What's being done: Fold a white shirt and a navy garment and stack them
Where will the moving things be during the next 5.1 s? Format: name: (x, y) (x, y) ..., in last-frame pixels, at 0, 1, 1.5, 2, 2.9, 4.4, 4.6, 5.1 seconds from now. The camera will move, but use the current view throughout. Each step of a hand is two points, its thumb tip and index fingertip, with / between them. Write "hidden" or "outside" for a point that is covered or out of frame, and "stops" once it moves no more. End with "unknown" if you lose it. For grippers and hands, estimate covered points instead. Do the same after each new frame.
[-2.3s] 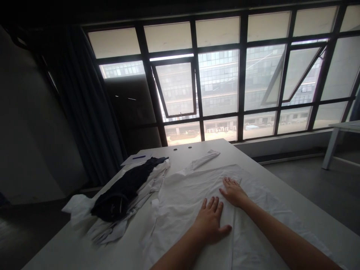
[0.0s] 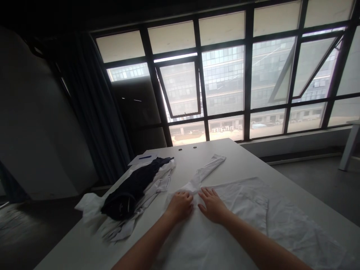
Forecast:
white shirt: (232, 229) (232, 227) (232, 227) (230, 226) (230, 224) (225, 226) stops
left hand: (194, 206)/(193, 200) (197, 194)/(196, 193) (198, 179)/(197, 178) (196, 219)/(193, 212) (203, 170)/(203, 169) (169, 196)/(171, 197) (168, 195)/(170, 195) (170, 201)/(174, 193)
right hand: (199, 205)/(198, 193) (212, 196)/(209, 181) (208, 194)/(207, 188) (219, 183)/(217, 178) (221, 178)/(218, 176) (201, 190)/(200, 187) (201, 190)/(200, 187) (223, 202)/(223, 197)

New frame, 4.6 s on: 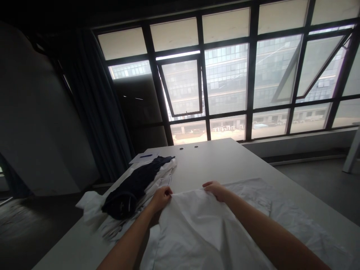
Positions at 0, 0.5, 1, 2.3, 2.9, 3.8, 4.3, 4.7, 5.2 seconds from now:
white shirt: (228, 229) (229, 228) (230, 222) (230, 210) (232, 210) (233, 211) (233, 212) (232, 217) (233, 220)
left hand: (169, 196)/(172, 195) (171, 201)/(176, 193) (192, 233)/(183, 204) (212, 225)/(204, 205) (226, 216)/(229, 215) unknown
right hand: (203, 191)/(202, 187) (226, 204)/(225, 199) (242, 210)/(238, 196) (263, 213)/(266, 215) (265, 215)/(270, 219) (269, 208)/(277, 215) (266, 210)/(271, 213) (266, 230)/(265, 227) (222, 196)/(222, 196)

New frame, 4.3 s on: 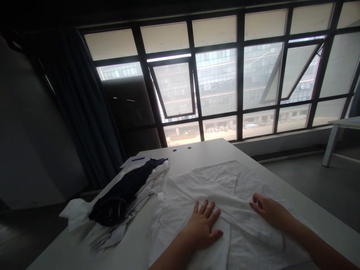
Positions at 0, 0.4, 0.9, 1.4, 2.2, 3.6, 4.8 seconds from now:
white shirt: (223, 209) (222, 214) (222, 216) (217, 217) (218, 217) (218, 216) (220, 204)
right hand: (252, 205)/(256, 207) (251, 224)/(251, 221) (212, 195)/(212, 195) (183, 182)/(185, 179) (186, 190)/(184, 182) (190, 215)/(192, 200) (232, 195)/(230, 187)

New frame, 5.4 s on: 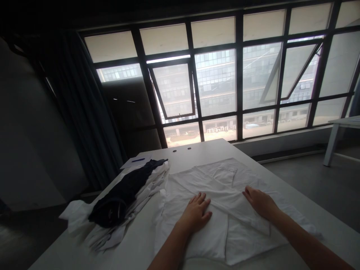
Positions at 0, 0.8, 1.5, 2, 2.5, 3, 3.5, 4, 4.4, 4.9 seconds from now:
white shirt: (220, 204) (222, 205) (224, 210) (224, 211) (223, 211) (223, 209) (222, 209) (221, 208) (224, 210) (230, 220)
left hand: (211, 214)/(211, 200) (237, 240)/(232, 212) (229, 226)/(227, 213) (227, 229)/(225, 209) (217, 216)/(214, 202) unknown
right hand: (244, 193)/(247, 197) (249, 197)/(251, 199) (223, 187)/(225, 189) (222, 186)/(226, 188) (218, 185)/(221, 187) (213, 181)/(214, 180) (207, 179)/(210, 177) (196, 185)/(196, 179) (194, 191)/(197, 180) (199, 203)/(200, 190)

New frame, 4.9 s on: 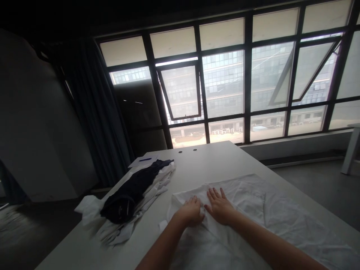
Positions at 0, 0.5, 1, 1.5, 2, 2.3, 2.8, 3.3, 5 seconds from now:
white shirt: (238, 227) (238, 227) (238, 227) (235, 224) (229, 208) (228, 206) (228, 206) (228, 206) (220, 195)
left hand: (204, 218)/(200, 200) (204, 227)/(193, 195) (203, 224)/(193, 193) (217, 234)/(210, 212) (223, 215)/(213, 197) (222, 206)/(213, 190) (221, 207)/(213, 192) (214, 266)/(209, 231) (165, 213)/(167, 213)
right hand: (206, 205)/(207, 193) (199, 197)/(201, 186) (229, 235)/(227, 212) (259, 251)/(253, 224) (240, 206)/(238, 192) (220, 197)/(222, 186) (242, 218)/(238, 201) (242, 221)/(239, 203) (289, 208)/(288, 210)

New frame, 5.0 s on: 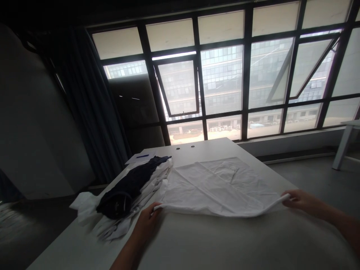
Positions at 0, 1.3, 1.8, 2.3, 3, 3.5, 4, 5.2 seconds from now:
left hand: (162, 207)/(164, 208) (155, 204)/(155, 211) (157, 209)/(153, 216) (158, 211)/(152, 219) (157, 212)/(160, 211) (179, 219)/(182, 205) (185, 220)/(190, 207) (187, 220)/(186, 205)
right hand: (282, 200)/(281, 202) (268, 192)/(270, 195) (268, 192)/(272, 197) (269, 192)/(275, 200) (271, 192)/(275, 198) (271, 191)/(274, 197) (248, 191)/(248, 193) (260, 200)/(262, 188)

